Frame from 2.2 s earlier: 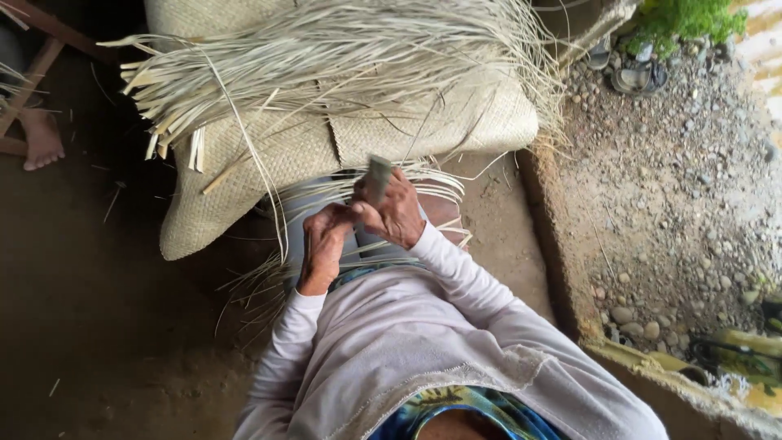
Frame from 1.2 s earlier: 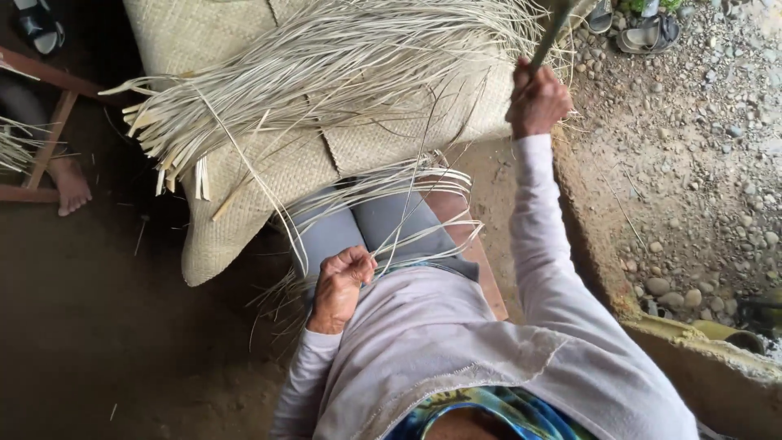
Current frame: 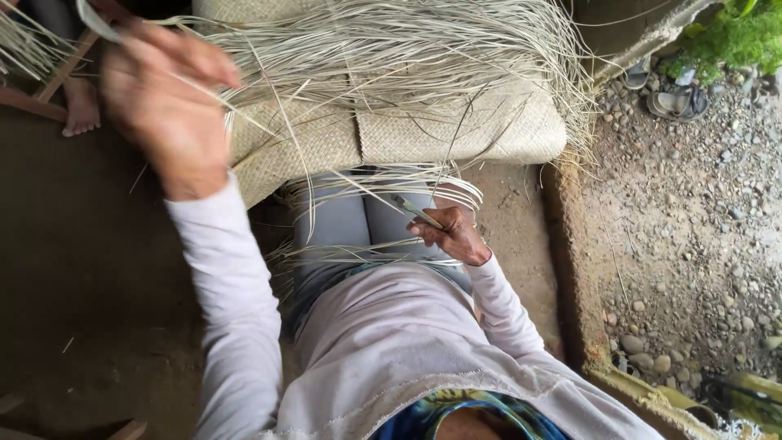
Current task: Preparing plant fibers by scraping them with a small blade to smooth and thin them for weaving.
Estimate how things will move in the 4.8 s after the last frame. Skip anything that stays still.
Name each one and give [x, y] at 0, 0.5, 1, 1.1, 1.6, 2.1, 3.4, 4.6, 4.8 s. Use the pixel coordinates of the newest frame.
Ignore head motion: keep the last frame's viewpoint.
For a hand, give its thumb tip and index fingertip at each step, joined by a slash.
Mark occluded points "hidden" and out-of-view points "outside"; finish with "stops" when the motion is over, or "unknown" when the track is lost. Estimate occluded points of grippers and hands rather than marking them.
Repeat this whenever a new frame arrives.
flat green-brown scraping blade: [423, 216] [436, 179] [424, 186] [419, 191] [409, 246] [425, 270] [402, 189] [387, 293] [393, 294]
long pale fiber strip: [312, 159] [399, 183] [393, 191] [391, 192] [372, 212] [353, 197] [376, 184] [348, 195] [336, 184]
left hand: [148, 46]/[185, 52] [404, 189]/[403, 185] [395, 191]/[397, 193] [391, 192]/[394, 194] [345, 165]/[347, 169] [303, 128]/[305, 132] [373, 165]/[376, 169] [330, 100]/[333, 110] [302, 66]/[309, 78]
right hand: [412, 230]/[416, 233] [408, 197]/[410, 210] [395, 205]/[397, 215] [388, 209]/[389, 215] [394, 252]/[397, 252] [417, 275]/[404, 265] [379, 206]/[383, 212] [378, 297]/[371, 295] [377, 302]/[374, 301]

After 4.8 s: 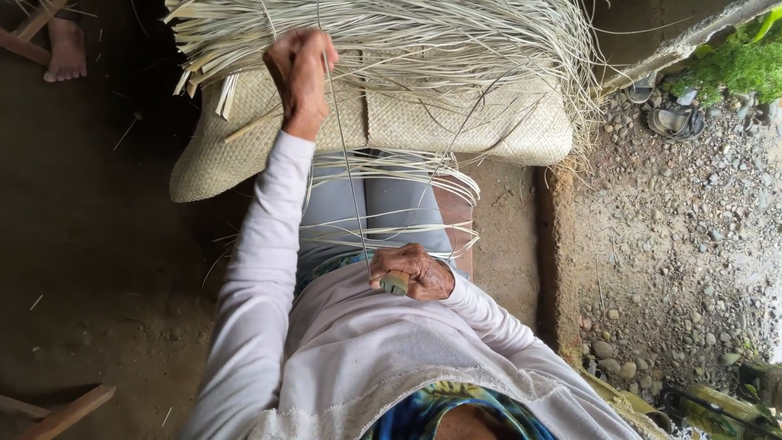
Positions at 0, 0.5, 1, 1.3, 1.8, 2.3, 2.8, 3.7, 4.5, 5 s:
flat green-brown scraping blade: [396, 282] [465, 147] [491, 106] [723, 155] [473, 152] [462, 169] [473, 173] [569, 139] [381, 176] [455, 97]
long pale fiber strip: [348, 165] [416, 136] [423, 165] [369, 173] [497, 166] [419, 188] [426, 184] [418, 183] [366, 214] [400, 185]
left hand: [323, 40]/[330, 52] [374, 135]/[378, 157] [413, 184]/[406, 190] [373, 179]/[366, 184] [394, 173]/[393, 174] [408, 191]/[409, 193] [420, 193]/[419, 197] [316, 239]/[319, 231] [382, 209]/[374, 219] [373, 219]/[368, 225]
right hand: [379, 289]/[377, 288] [414, 168]/[417, 172] [455, 124]/[453, 133] [748, 139]/[739, 161] [445, 170]/[444, 178] [420, 178]/[420, 186] [428, 182]/[431, 187] [534, 133]/[533, 138] [375, 199]/[392, 205] [447, 119]/[452, 139]

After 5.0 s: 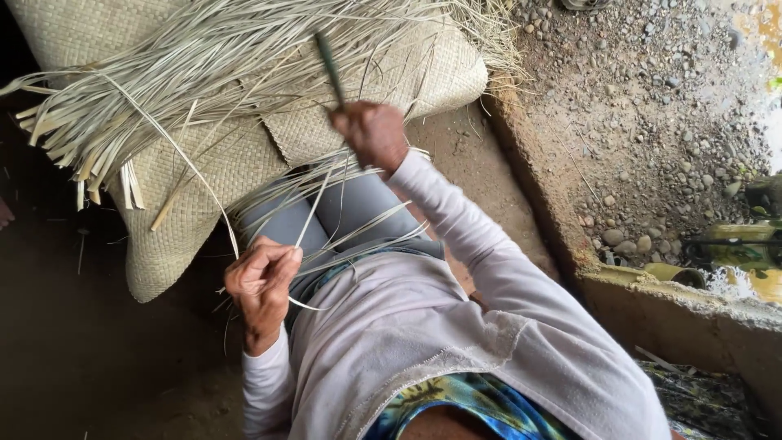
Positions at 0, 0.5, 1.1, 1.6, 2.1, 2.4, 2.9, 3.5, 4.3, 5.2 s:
flat green-brown scraping blade: [334, 86] [378, 113] [332, 191] [509, 67] [345, 204] [367, 149] [287, 171] [354, 51] [327, 169] [443, 62]
long pale fiber strip: [318, 199] [310, 206] [321, 230] [374, 175] [341, 245] [338, 222] [297, 210] [328, 181] [312, 215] [328, 180]
left hand: [298, 249]/[297, 256] [279, 231]/[276, 241] [314, 227]/[312, 236] [256, 273]/[252, 260] [337, 250]/[338, 253] [317, 252]/[321, 259] [323, 215]/[306, 202] [293, 249]/[300, 256] [310, 222]/[314, 231] [257, 292]/[255, 279]
right hand: [336, 111]/[353, 126] [354, 128]/[352, 112] [302, 215]/[316, 211] [489, 66]/[488, 97] [331, 230]/[346, 229] [352, 164]/[378, 195] [301, 188]/[324, 189] [359, 84]/[370, 97] [306, 202]/[312, 210] [409, 66]/[405, 67]

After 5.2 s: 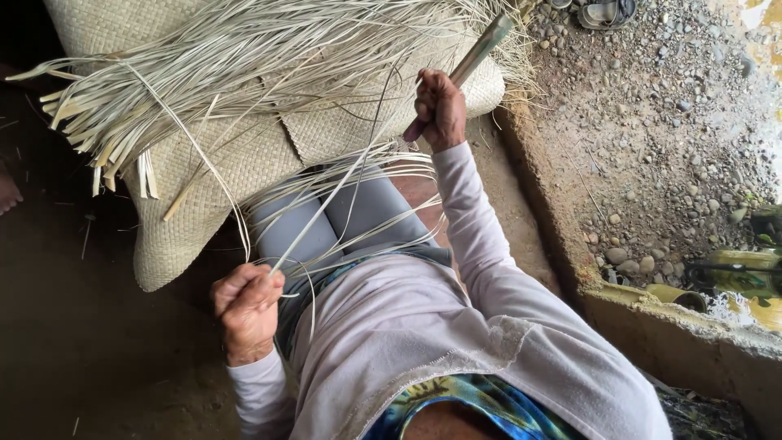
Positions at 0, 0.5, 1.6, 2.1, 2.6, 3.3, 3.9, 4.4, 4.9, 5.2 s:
flat green-brown scraping blade: [462, 73] [536, 79] [319, 176] [467, 121] [474, 137] [407, 146] [523, 115] [467, 131] [643, 155] [518, 137]
long pale fiber strip: [342, 181] [343, 194] [330, 244] [324, 224] [271, 204] [345, 217] [313, 226] [321, 234] [550, 158] [480, 122]
left hand: [264, 287]/[264, 274] [185, 321]/[187, 307] [326, 254]/[327, 271] [167, 327]/[172, 314] [246, 269]/[245, 262] [322, 249]/[337, 251] [83, 358]/[96, 354] [247, 255]/[236, 240] [198, 167]/[199, 173] [212, 120]/[199, 152]
right hand: [429, 75]/[424, 76] [507, 68]/[505, 73] [313, 203]/[340, 212] [453, 125]/[460, 146] [450, 136]/[436, 142] [399, 168]/[406, 154] [512, 111]/[499, 139] [444, 142]/[433, 147] [720, 139]/[711, 137] [507, 124]/[519, 150]

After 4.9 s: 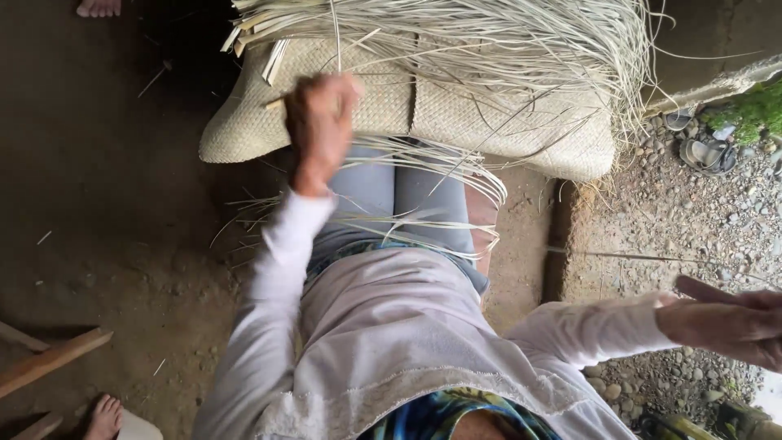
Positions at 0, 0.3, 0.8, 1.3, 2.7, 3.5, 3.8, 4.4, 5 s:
flat green-brown scraping blade: [727, 299] [610, 223] [488, 144] [731, 218] [617, 170] [471, 176] [475, 174] [469, 176] [448, 172]
long pale fiber strip: [635, 257] [583, 192] hidden hidden hidden hidden hidden hidden hidden
long pale fiber strip: hidden [385, 66] [424, 170] [499, 179] [475, 172] [431, 191] [431, 184] [437, 191] [427, 198]
left hand: [350, 91]/[350, 96] [356, 57]/[330, 77] [423, 157]/[429, 158] [377, 185]/[370, 194] [401, 199]/[398, 202] [427, 194]/[421, 196] [424, 182]/[422, 188] [434, 190]/[426, 196] [429, 214]/[421, 223]
right hand: outside [607, 207]/[603, 234] [466, 151]/[444, 155] [777, 200]/[765, 177] [589, 151]/[581, 159] [433, 184]/[436, 196] [441, 178]/[439, 192] [449, 181]/[443, 185] [435, 187]/[447, 204]

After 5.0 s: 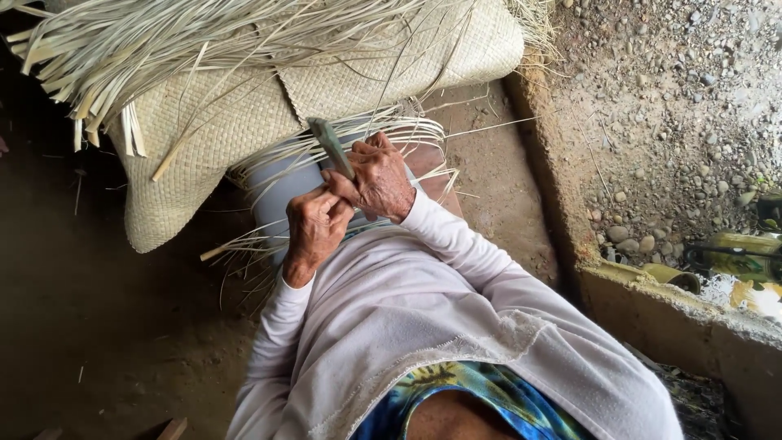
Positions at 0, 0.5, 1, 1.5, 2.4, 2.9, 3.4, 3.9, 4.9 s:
flat green-brown scraping blade: [334, 152] [419, 95] [472, 112] [343, 173] [441, 90] [327, 175] [398, 102] [329, 148] [525, 20]
long pale fiber strip: [332, 186] [360, 175] [348, 166] [332, 209] [360, 196] [339, 221] [298, 164] [330, 191] [347, 147]
left hand: [348, 198]/[344, 210] [328, 217]/[321, 238] [306, 198]/[318, 201] [320, 203]/[316, 210] [334, 237]/[329, 253] [331, 225]/[333, 241] [234, 220]/[217, 201] [348, 191]/[341, 205] [266, 236]/[272, 239]
right hand: [326, 175]/[355, 182] [404, 115]/[423, 130] [445, 109]/[438, 107] [313, 189]/[332, 183] [437, 103]/[428, 102] [319, 191]/[353, 203] [391, 121]/[404, 135] [329, 174]/[352, 180] outside/[528, 20]

